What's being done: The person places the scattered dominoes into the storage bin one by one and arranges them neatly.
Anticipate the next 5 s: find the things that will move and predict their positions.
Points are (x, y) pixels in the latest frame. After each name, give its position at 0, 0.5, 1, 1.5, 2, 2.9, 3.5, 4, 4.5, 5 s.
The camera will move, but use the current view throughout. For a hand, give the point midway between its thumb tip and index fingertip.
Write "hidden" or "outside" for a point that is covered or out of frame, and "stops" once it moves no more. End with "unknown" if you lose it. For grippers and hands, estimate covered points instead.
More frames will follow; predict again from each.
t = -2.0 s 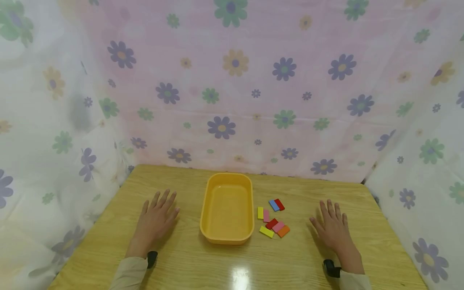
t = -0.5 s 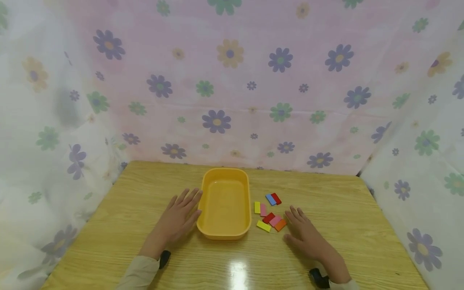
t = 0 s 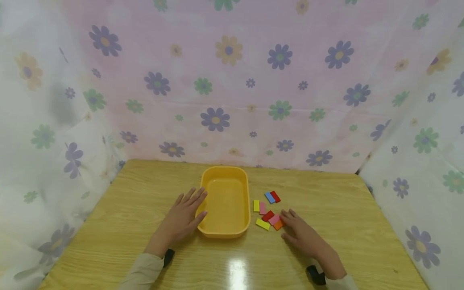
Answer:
orange domino: (279, 225) (281, 227) (280, 229) (281, 229) (281, 230) (282, 232) (277, 230) (272, 225) (267, 222) (255, 220)
right hand: (276, 224) (279, 227) (274, 230) (274, 231) (276, 233) (276, 234) (271, 232) (267, 228) (264, 225) (254, 220)

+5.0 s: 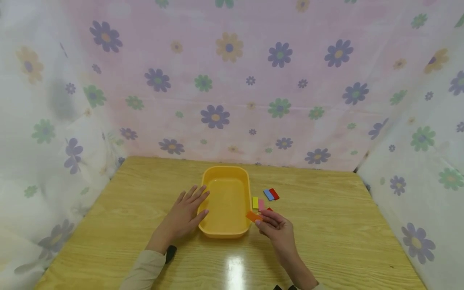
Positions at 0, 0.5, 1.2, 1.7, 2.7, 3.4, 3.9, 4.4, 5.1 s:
orange domino: (254, 217) (242, 200) (223, 172) (219, 181) (217, 185) stops
right hand: (253, 216) (243, 198) (225, 170) (217, 177) (218, 182) (235, 169) (264, 186) (267, 210) (264, 222)

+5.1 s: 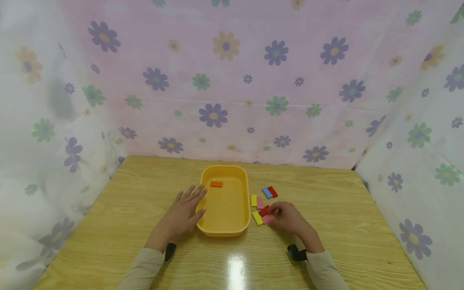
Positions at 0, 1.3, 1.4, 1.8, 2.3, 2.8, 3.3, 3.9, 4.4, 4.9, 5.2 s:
pink domino: (268, 218) (270, 228) (270, 230) (268, 236) (264, 226) (252, 212) (233, 185) (218, 174) (214, 191) stops
right hand: (263, 219) (263, 230) (264, 232) (261, 236) (262, 224) (251, 209) (233, 184) (217, 172) (213, 185) (217, 185) (217, 185)

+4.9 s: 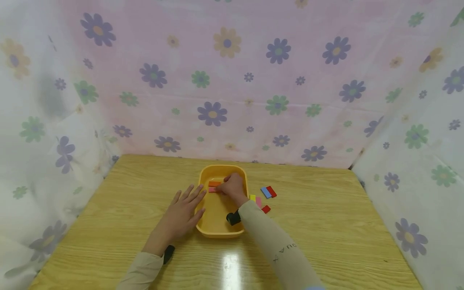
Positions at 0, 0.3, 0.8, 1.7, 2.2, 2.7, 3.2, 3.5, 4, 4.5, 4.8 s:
right hand: (215, 185) (216, 184) (216, 182) (244, 173) (258, 189) (263, 202) (262, 210) (260, 211) (260, 214) stops

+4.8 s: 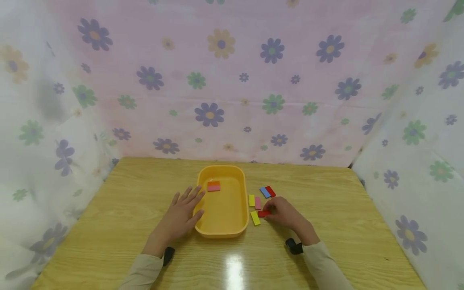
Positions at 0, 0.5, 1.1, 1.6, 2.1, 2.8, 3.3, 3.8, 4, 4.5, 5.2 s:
red domino: (264, 213) (267, 213) (268, 212) (267, 209) (268, 205) (253, 201) (235, 191) (216, 181) (215, 192) stops
right hand: (259, 215) (262, 216) (263, 215) (262, 210) (263, 205) (251, 199) (236, 188) (214, 176) (214, 184) (216, 189) (214, 188)

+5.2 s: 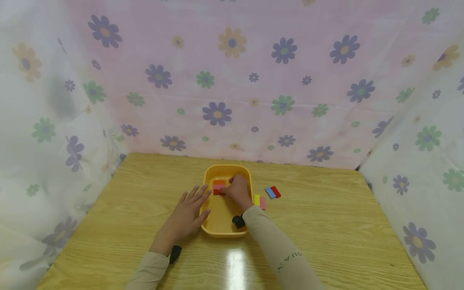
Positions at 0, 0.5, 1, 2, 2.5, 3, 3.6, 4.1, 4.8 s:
red domino: (276, 192) (276, 192) (276, 192) (276, 192) (276, 192) (276, 192) (276, 192) (276, 195) (272, 203)
right hand: (219, 187) (220, 186) (219, 185) (271, 185) (275, 191) (272, 195) (272, 195) (272, 198) (269, 205)

